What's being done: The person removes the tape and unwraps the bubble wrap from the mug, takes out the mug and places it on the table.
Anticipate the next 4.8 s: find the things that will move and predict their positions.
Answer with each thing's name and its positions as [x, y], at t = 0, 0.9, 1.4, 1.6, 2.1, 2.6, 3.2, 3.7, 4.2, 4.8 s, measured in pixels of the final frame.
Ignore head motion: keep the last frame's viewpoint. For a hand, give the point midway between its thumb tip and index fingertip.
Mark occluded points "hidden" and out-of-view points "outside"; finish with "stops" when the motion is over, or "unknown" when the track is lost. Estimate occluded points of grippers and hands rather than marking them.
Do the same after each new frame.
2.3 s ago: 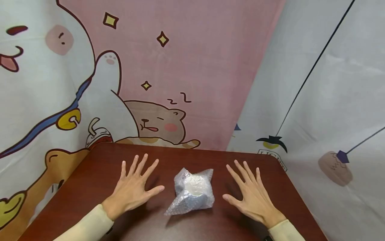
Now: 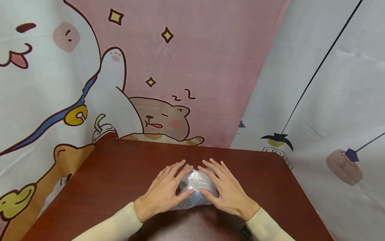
left hand: [197, 179] [197, 182] [194, 182] [194, 182] [193, 181] [190, 180] [188, 180] [187, 179] [185, 180] [185, 182]
right hand: [203, 180] [198, 182] [199, 181] [199, 179] [199, 178] [198, 182] [198, 186] stops

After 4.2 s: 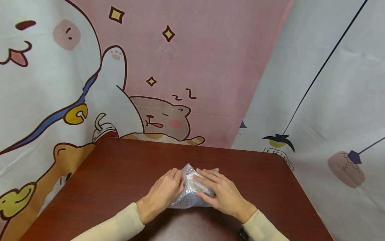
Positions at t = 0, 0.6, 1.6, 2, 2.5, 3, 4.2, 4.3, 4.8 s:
bubble wrap sheet: [192, 189] [192, 189] [192, 189] [192, 188] [193, 189] [194, 189] [198, 190] [199, 190] [202, 190]
clear tape strip: hidden hidden hidden hidden hidden hidden [205, 166] [208, 165] [223, 162]
left hand: [185, 181] [185, 183] [182, 179] [181, 177] [196, 180] [198, 181] stops

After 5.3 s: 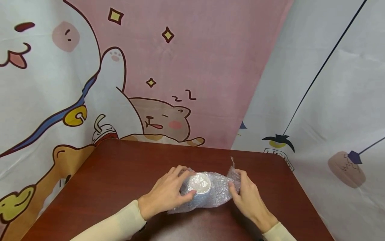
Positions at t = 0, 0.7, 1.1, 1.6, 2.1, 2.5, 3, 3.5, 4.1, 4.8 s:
right hand: [237, 177] [240, 175] [241, 173] [220, 181] [206, 186] [203, 184] stops

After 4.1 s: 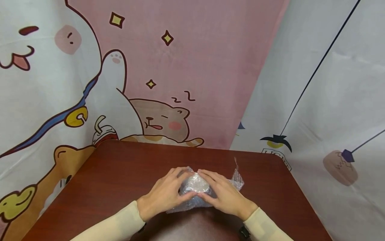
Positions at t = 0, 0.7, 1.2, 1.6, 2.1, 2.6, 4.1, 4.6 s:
bubble wrap sheet: [198, 191] [197, 191] [196, 191] [195, 191] [194, 192] [192, 192] stops
left hand: [200, 184] [197, 183] [196, 182] [193, 179] [187, 177] [175, 179] [162, 184] [172, 179]

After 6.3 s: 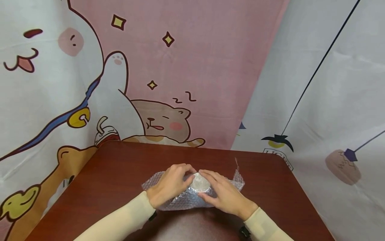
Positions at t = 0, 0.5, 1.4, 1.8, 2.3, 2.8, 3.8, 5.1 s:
bubble wrap sheet: [193, 191] [193, 190] [190, 177] [190, 177] [191, 178] [191, 179] [193, 182] [195, 191]
light blue mug: [199, 189] [199, 188] [196, 174] stops
left hand: [199, 175] [198, 173] [196, 161] stops
right hand: [203, 184] [202, 182] [200, 169] [199, 168] [199, 165] [200, 165] [203, 168] [206, 195]

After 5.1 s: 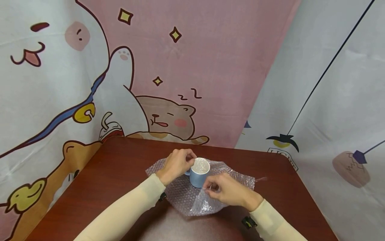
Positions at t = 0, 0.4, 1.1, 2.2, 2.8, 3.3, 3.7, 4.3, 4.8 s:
left hand: [199, 159] [199, 160] [199, 160] [199, 160] [200, 160] [199, 160] [200, 162] [196, 169] [196, 168]
right hand: [210, 193] [210, 199] [208, 192] [210, 176] [209, 179] [209, 182] stops

